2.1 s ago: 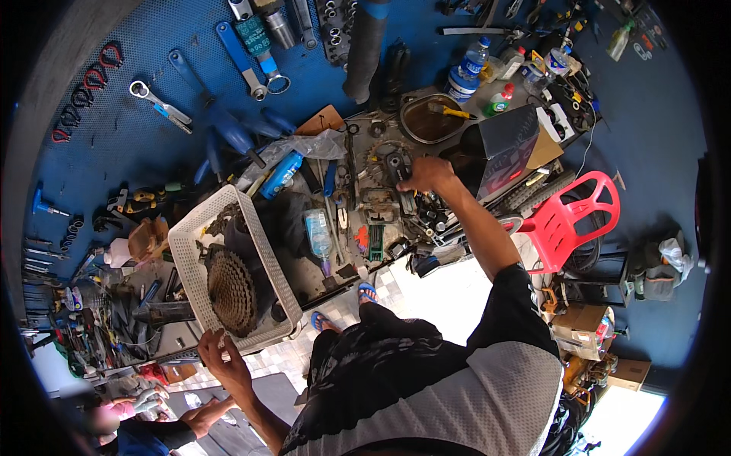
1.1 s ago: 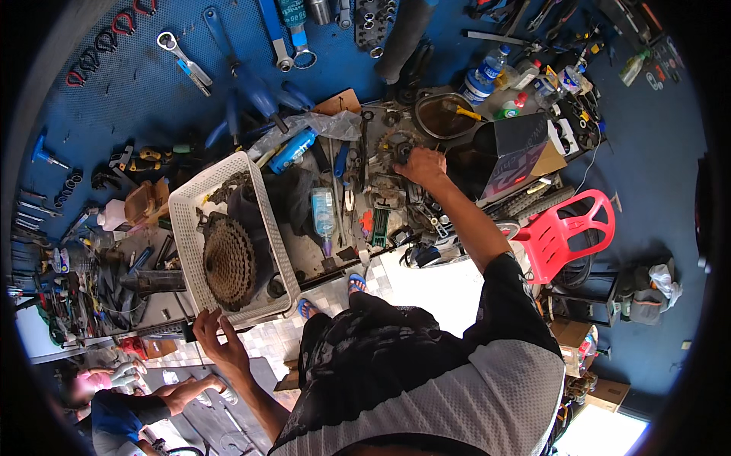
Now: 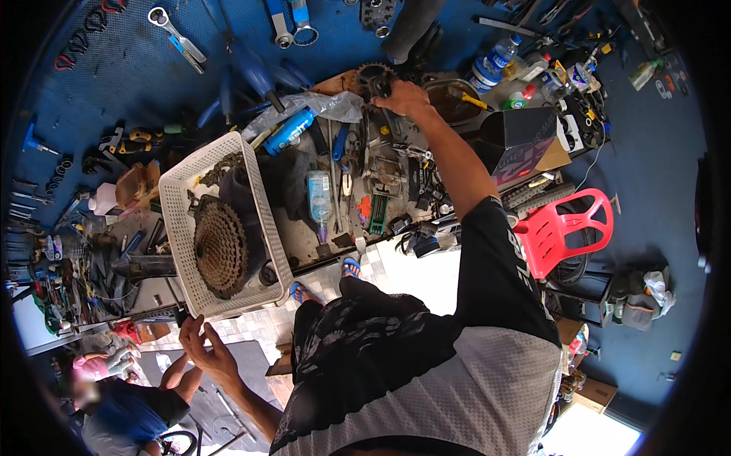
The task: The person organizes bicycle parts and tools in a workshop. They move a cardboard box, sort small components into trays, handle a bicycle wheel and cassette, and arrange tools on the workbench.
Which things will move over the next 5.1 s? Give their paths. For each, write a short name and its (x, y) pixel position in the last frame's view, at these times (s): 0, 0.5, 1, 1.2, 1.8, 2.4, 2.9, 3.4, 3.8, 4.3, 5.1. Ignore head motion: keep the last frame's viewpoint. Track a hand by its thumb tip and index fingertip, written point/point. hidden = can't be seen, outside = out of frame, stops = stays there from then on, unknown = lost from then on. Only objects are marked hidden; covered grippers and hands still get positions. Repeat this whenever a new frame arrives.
white plastic basket with cassette: (224, 225) (224, 225) (224, 225) (224, 225) (231, 222) (231, 221) (230, 230) (225, 236) (227, 234) (263, 221) (342, 192)
metal tray with wrenches: hidden hidden hidden hidden (226, 234) (224, 232) (225, 238) (222, 233) (223, 231) (241, 234) (310, 200)
left hand: (204, 326)/(198, 318) (204, 305)/(199, 295) (201, 293)/(198, 283) (203, 286)/(200, 274) (184, 253)/(181, 245) (186, 262)/(196, 268) (188, 274)/(194, 278) (177, 277)/(182, 279) (178, 268)/(184, 267) (221, 269)/(218, 261) (288, 245)/(273, 229)
right hand: (371, 104)/(395, 93) (425, 172)/(422, 166) (408, 209)/(403, 202) (348, 240)/(345, 232) (302, 217)/(306, 207) (285, 217)/(291, 237) (288, 234)/(290, 239) (278, 239)/(282, 233) (283, 238)/(285, 237) (321, 210)/(321, 213) (399, 204)/(391, 198)

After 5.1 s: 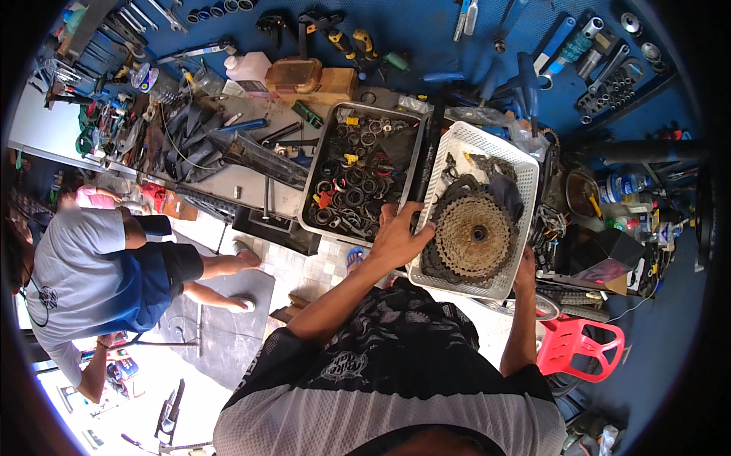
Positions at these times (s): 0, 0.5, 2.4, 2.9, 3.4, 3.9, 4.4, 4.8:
white plastic basket with cassette: (476, 211) (488, 216) hidden hidden (496, 215) stops
metal tray with wrenches: (456, 202) (462, 206) hidden hidden (471, 205) stops
left hand: (431, 229)/(418, 206) (370, 232)/(367, 217) (356, 150)/(349, 122) (373, 222)/(344, 191) (386, 243)/(374, 210) (373, 244)/(346, 215) (380, 170)/(365, 139) (390, 228)/(372, 205)
right hand: (510, 248)/(506, 240) (525, 251)/(518, 250) unknown

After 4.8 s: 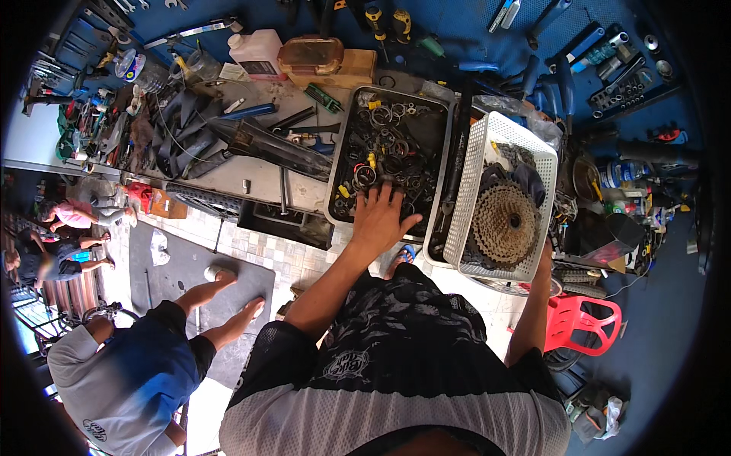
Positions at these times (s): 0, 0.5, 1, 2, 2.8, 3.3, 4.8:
small dark cloth piece: (426, 129) (425, 129) (407, 132) (394, 97) (399, 135) (403, 117) (395, 116)
left hand: (419, 216)/(397, 193) (430, 164)/(431, 141) (404, 153)/(404, 140) (383, 75)/(368, 74) (408, 186)/(391, 157) (415, 151)/(408, 134) (405, 181)/(414, 150)

